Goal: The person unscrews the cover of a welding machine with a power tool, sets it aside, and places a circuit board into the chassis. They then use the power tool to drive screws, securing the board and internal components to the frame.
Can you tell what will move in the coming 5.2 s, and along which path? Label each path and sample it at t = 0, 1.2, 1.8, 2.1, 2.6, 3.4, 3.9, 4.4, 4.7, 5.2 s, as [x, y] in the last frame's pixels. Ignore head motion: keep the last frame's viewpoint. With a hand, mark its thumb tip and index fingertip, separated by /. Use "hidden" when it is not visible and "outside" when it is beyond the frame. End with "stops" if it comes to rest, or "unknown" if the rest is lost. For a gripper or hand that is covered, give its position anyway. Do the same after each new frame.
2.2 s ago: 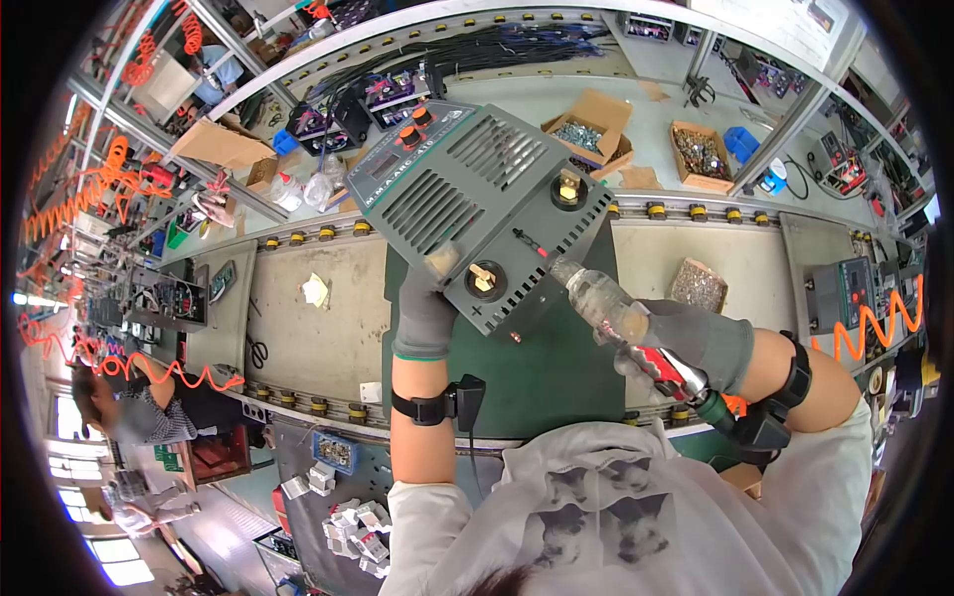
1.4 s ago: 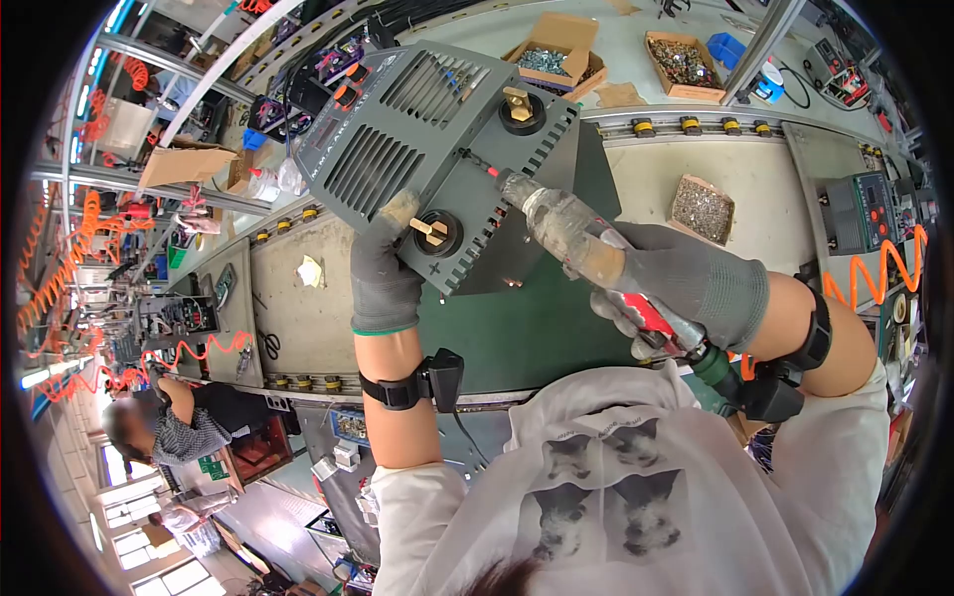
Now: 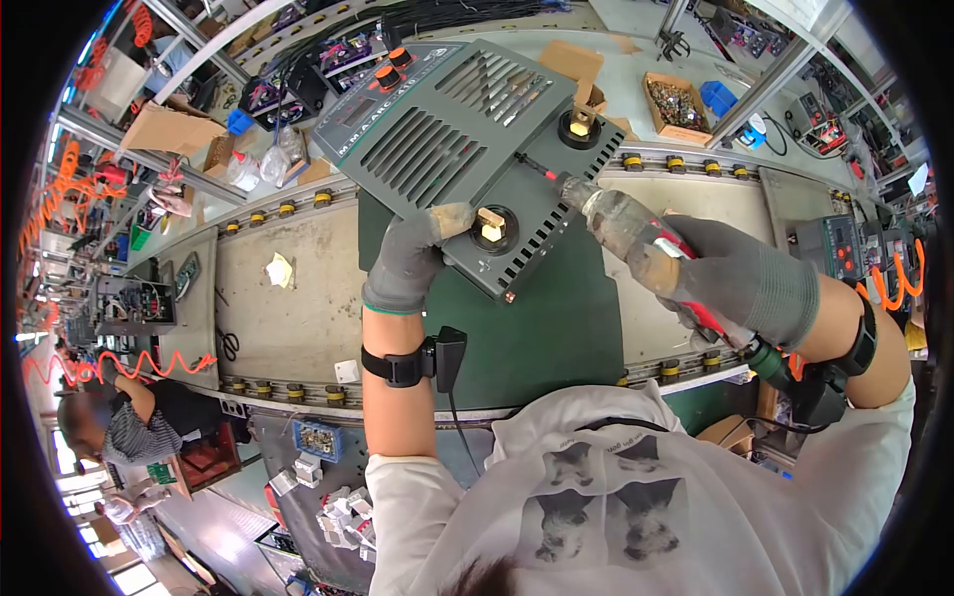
grey welding machine chassis: [470, 164] [464, 164] [458, 167] [462, 169] [490, 185] [490, 185] [490, 185] [490, 185] [490, 185] [490, 197]
red and grey pneumatic screwdriver: [663, 268] [635, 269] [629, 268] [647, 271] [690, 312] [713, 399] [727, 383] [770, 328] [786, 251] [782, 237]
left hand: [443, 214]/[457, 202] [432, 232]/[441, 224] [431, 232]/[436, 224] [411, 214]/[430, 174] [460, 341]/[463, 326] [623, 347]/[616, 333] [710, 311]/[677, 318] [763, 300]/[697, 286] [752, 102]/[720, 70] [676, 113]/[666, 78]
right hand: [648, 278]/[647, 265] [614, 270]/[615, 273] [604, 271]/[604, 269] [613, 283]/[624, 283] [674, 326]/[650, 319] [720, 444]/[691, 389] [733, 414]/[715, 363] [775, 357]/[744, 306] [793, 229]/[754, 237] [779, 222]/[755, 236]

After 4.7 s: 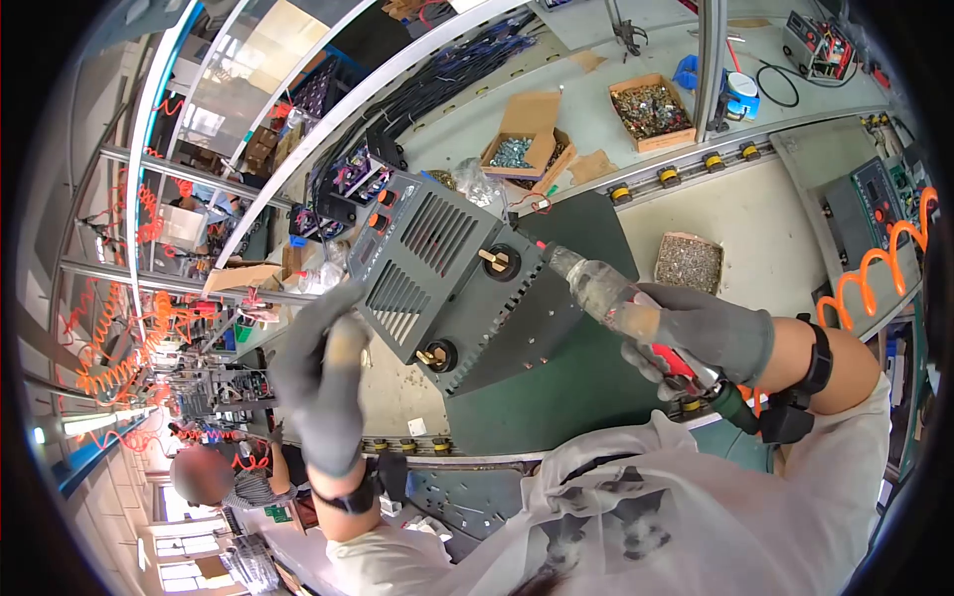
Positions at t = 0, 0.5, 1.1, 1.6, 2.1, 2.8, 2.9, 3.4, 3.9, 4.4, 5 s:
grey welding machine chassis: [465, 283] [464, 289] [468, 291] [461, 289] [453, 284] [442, 281] [442, 279] [435, 272] [419, 274] [417, 377] [410, 415]
red and grey pneumatic screwdriver: [644, 331] [621, 319] [600, 311] [586, 313] [573, 315] [570, 330] [593, 320] [550, 254] [524, 325] [654, 371] [627, 349]
left hand: [348, 326]/[352, 292] [469, 239]/[465, 198] [399, 325]/[397, 324] [397, 333]/[409, 322] [392, 337]/[405, 329] [394, 340]/[405, 328] [389, 338]/[402, 331] [372, 333]/[383, 314] [346, 317]/[362, 293] [362, 425]/[379, 410] [359, 463]/[380, 459]
right hand: [623, 315]/[610, 319] [594, 315]/[597, 323] [570, 322]/[600, 319] [551, 300]/[573, 319] [539, 310]/[563, 324] [536, 326]/[567, 340] [581, 344]/[594, 339] [532, 256]/[538, 230] [517, 345]/[516, 304] [639, 374]/[647, 362] [605, 347]/[612, 331]

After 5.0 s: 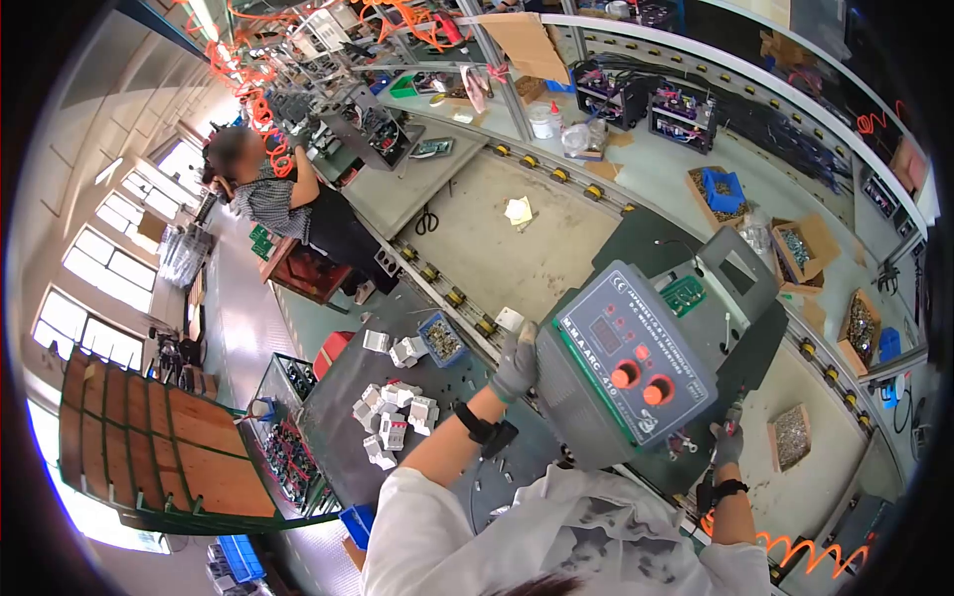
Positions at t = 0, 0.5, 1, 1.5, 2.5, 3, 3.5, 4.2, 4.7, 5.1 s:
grey welding machine chassis: [656, 343] [674, 325] [683, 363] stops
red and grey pneumatic screwdriver: [726, 444] [726, 469] [742, 486] [758, 464] [768, 459] stops
left hand: [530, 322]/[548, 339] [546, 270]/[574, 285] [578, 309]/[577, 310] [545, 425]/[549, 424] [550, 502]/[554, 494] [527, 498]/[530, 480] [500, 511]/[500, 504] [432, 512]/[429, 512] [406, 502]/[402, 499] [408, 503]/[401, 498]
right hand: [716, 427]/[727, 422] [724, 448]/[737, 445] [735, 462]/[761, 465] [739, 471]/[771, 453] [695, 435]/[709, 401] [671, 474]/[675, 459] [630, 483]/[632, 470] [562, 495]/[566, 479] [385, 423]/[388, 409] [357, 350]/[362, 343]

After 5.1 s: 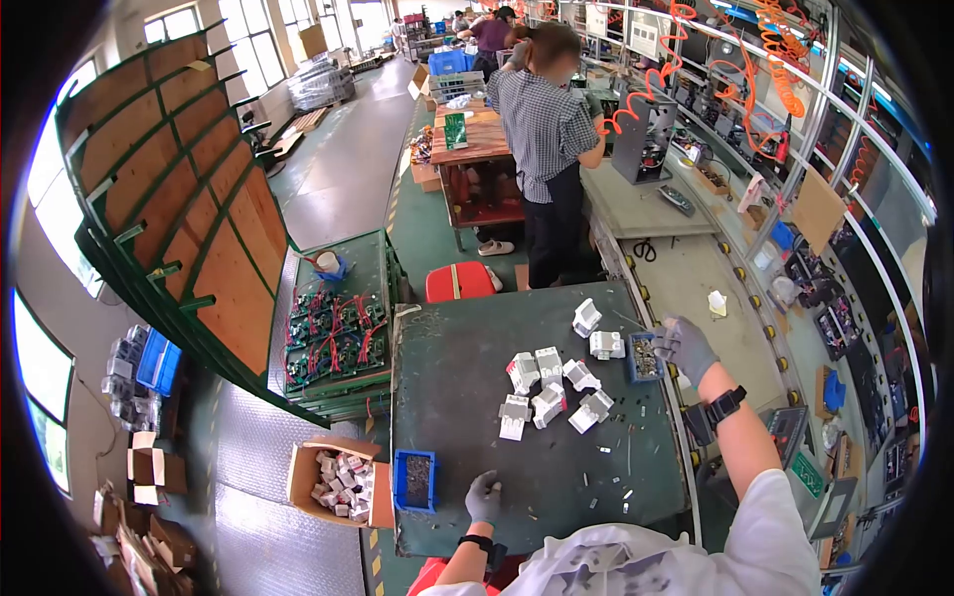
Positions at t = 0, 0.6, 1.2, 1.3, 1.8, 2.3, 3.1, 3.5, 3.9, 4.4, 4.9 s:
green circuit board with red and blue wires: hidden [678, 129] [678, 129] [678, 193] [732, 222] [878, 428] hidden hidden [873, 474] [840, 478] [842, 475]
left hand: [499, 484]/[494, 474] [501, 480]/[493, 468] [472, 504]/[462, 488] [464, 514]/[453, 498] [472, 496]/[462, 481] [623, 473]/[627, 456] [747, 581]/[755, 575] [784, 530]/[796, 511] [774, 519]/[781, 513] [768, 535]/[778, 523] [779, 537]/[789, 522]
right hand: [667, 322]/[663, 318] [713, 326]/[714, 321] [691, 209]/[690, 181] [689, 225]/[693, 214] [758, 250]/[757, 243] [890, 447]/[874, 447] unknown

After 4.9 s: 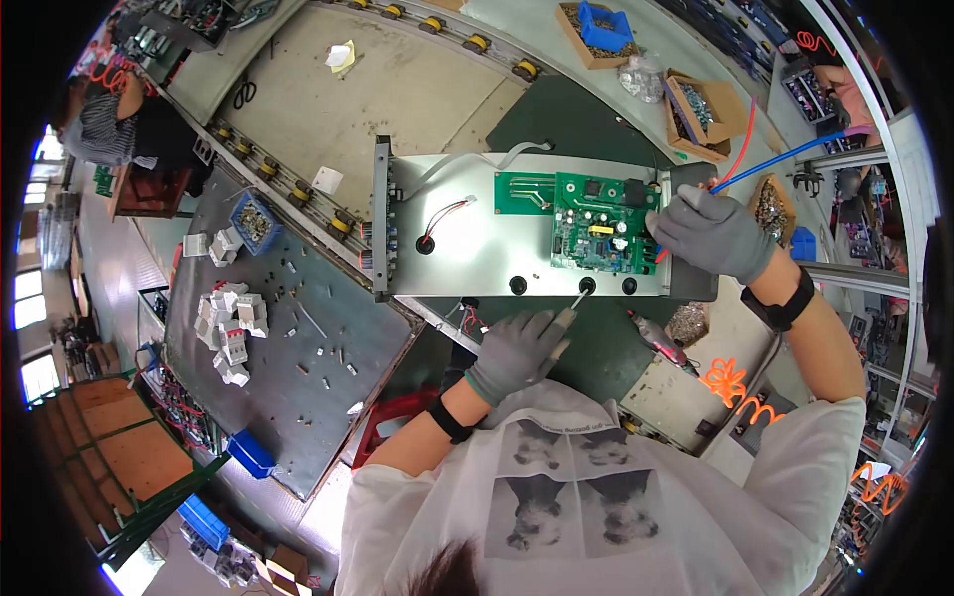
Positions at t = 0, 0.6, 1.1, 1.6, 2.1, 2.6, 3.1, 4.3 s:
green circuit board with red and blue wires: [604, 223] [588, 231] [591, 231] [616, 210] [559, 178] [554, 190] [589, 248] [562, 213]
left hand: [561, 342]/[568, 312] [550, 333]/[560, 309] [536, 310]/[529, 284] [560, 263]/[582, 138] [524, 237]/[521, 115] [559, 265]/[513, 142] [577, 286]/[578, 190] [560, 262]/[530, 163]
right hand: [683, 223]/[668, 218] [666, 230]/[648, 225] [671, 237]/[655, 226] [687, 201]/[689, 209] [612, 312]/[624, 283] [575, 323]/[574, 313] [583, 329]/[574, 319] [617, 314]/[623, 297]

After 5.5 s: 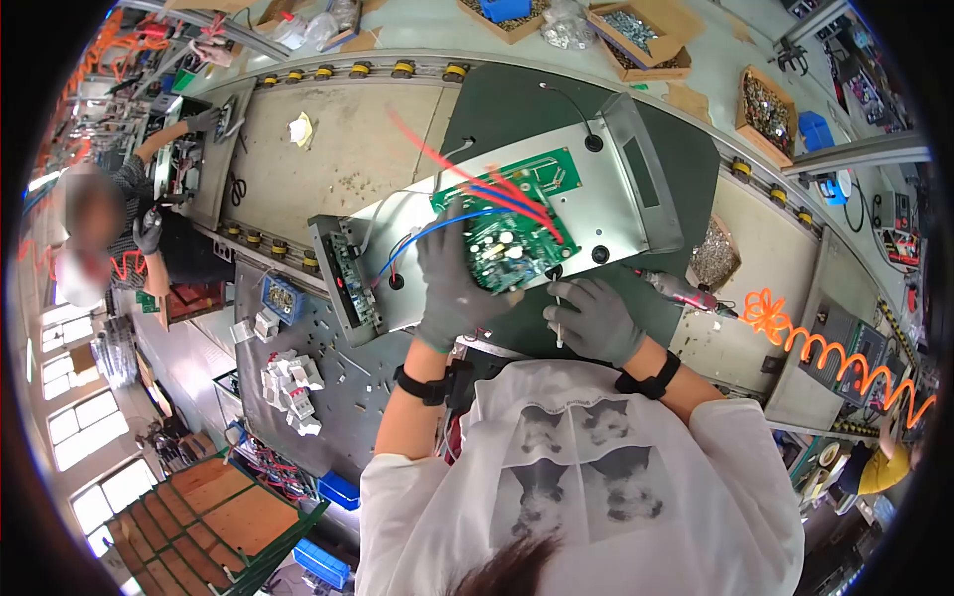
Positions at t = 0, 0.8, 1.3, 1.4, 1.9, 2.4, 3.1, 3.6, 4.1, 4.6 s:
green circuit board with red and blue wires: [511, 238] [530, 227] [528, 229] stops
left hand: [516, 288]/[463, 198] [527, 273]/[486, 185] [525, 278]/[477, 191] [529, 288]/[473, 201] [446, 388]/[410, 369] [313, 315]/[307, 309] [344, 200]/[339, 194] [331, 194]/[329, 186] [323, 311]/[328, 308] [417, 329]/[394, 317]
right hand: [560, 326]/[554, 313] [556, 246]/[577, 199] [561, 232]/[574, 206] [564, 230]/[580, 209] [578, 250]/[606, 210] [527, 365]/[526, 338] [571, 386]/[578, 365] [569, 391]/[578, 374] [669, 317]/[685, 299] [633, 264]/[646, 228]

